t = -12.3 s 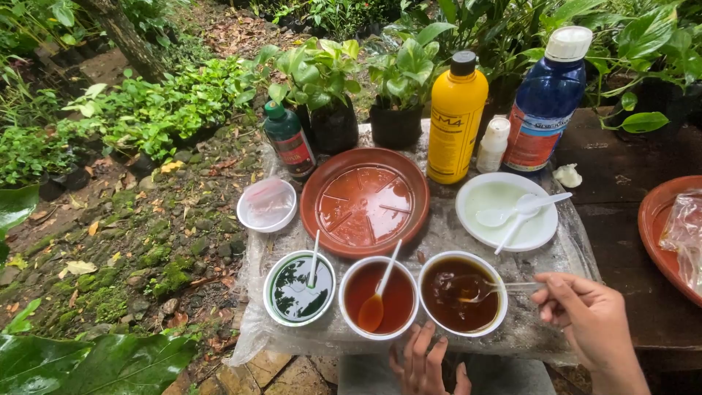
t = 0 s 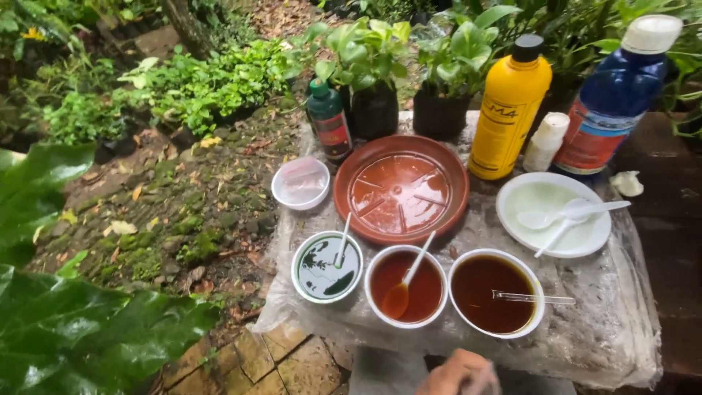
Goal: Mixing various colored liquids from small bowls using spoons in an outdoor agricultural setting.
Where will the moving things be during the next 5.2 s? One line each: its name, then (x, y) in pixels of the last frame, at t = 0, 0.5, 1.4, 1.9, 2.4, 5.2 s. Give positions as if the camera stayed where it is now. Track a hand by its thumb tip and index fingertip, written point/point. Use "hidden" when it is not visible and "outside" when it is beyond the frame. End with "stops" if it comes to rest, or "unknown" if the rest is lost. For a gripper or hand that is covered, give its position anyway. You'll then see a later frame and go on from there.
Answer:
small clear zip bag: (480, 383) (469, 370) (480, 387) (478, 379) (488, 383) hidden
left hand: (487, 390)/(481, 388) (490, 387)/(482, 351) outside/(485, 377) (502, 383)/(480, 367) (492, 385)/(486, 368) unknown

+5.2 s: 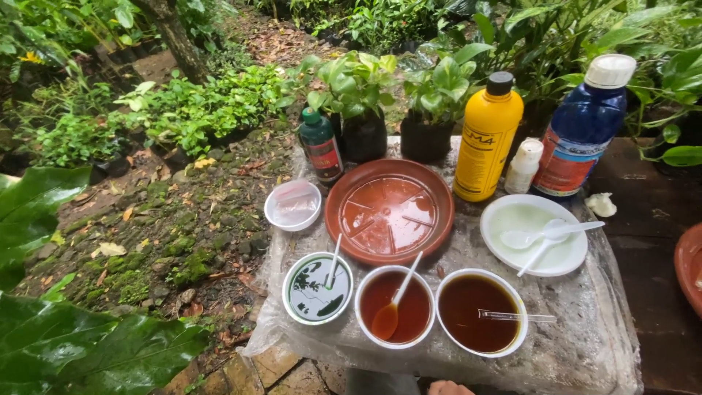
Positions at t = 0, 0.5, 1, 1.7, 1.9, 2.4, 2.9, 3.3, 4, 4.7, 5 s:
clear plastic spoon: (505, 316) (505, 316) (505, 316) (505, 309) (505, 309) (506, 311) (519, 315) (518, 314) (527, 314) stops
small clear zip bag: hidden (477, 389) (469, 385) (468, 381) (466, 382) (461, 377) (454, 373) (453, 371) (448, 368) (450, 368) (454, 367)

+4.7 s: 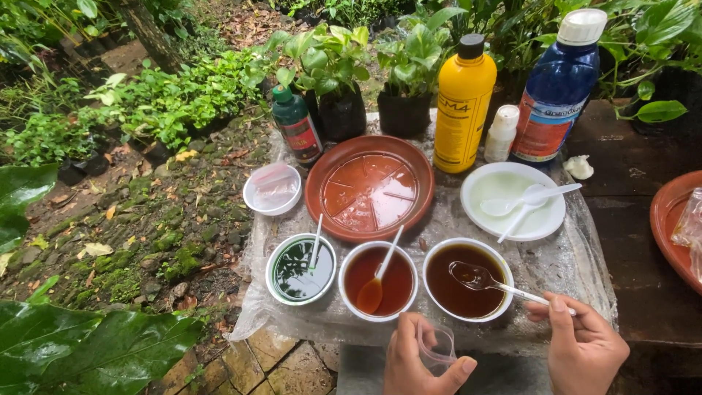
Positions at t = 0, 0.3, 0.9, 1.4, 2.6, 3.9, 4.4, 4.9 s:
clear plastic spoon: (511, 290) (514, 291) (514, 301) (519, 329) (494, 381) outside (518, 300) (508, 289)
small clear zip bag: (435, 347) (440, 346) (442, 345) (447, 345) (460, 371) (460, 381) (440, 361) (440, 359)
left hand: (470, 358)/(428, 340) (474, 357)/(433, 340) (474, 352)/(433, 341) (484, 361)/(434, 343) (501, 384)/(450, 352) (498, 392)/(448, 359) (471, 370)/(435, 346) (471, 368)/(435, 345)
right hand: (557, 296)/(546, 295) (561, 297)/(550, 293) (568, 305)/(558, 302) (588, 325)/(576, 324) outside/(472, 381) outside (583, 315)/(573, 315) (539, 296)/(532, 301)

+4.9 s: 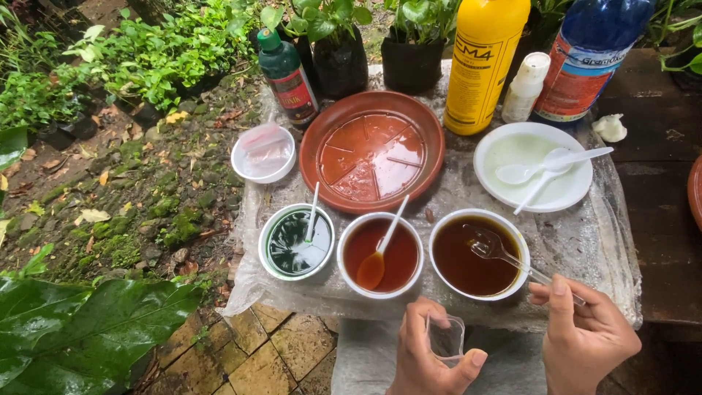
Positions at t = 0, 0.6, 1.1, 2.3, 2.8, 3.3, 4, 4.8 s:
clear plastic spoon: (524, 267) (522, 265) (532, 271) (532, 336) (522, 353) (503, 373) (531, 296) (515, 260)
small clear zip bag: (445, 339) (445, 329) (451, 328) (459, 329) (462, 338) (466, 343) (455, 334) (449, 330)
left hand: (479, 351)/(440, 323) (480, 342)/(439, 320) (489, 343)/(440, 320) (499, 346)/(444, 320) (501, 353)/(447, 325) (501, 355)/(455, 323) (491, 349)/(449, 318) (485, 344)/(444, 315)
right hand: (558, 273)/(549, 278) (573, 273)/(562, 277) (585, 279)/(573, 285) (595, 328)/(576, 330) (583, 364)/(563, 346) (511, 391)/(503, 377) (614, 295)/(599, 303) (543, 276)/(544, 274)

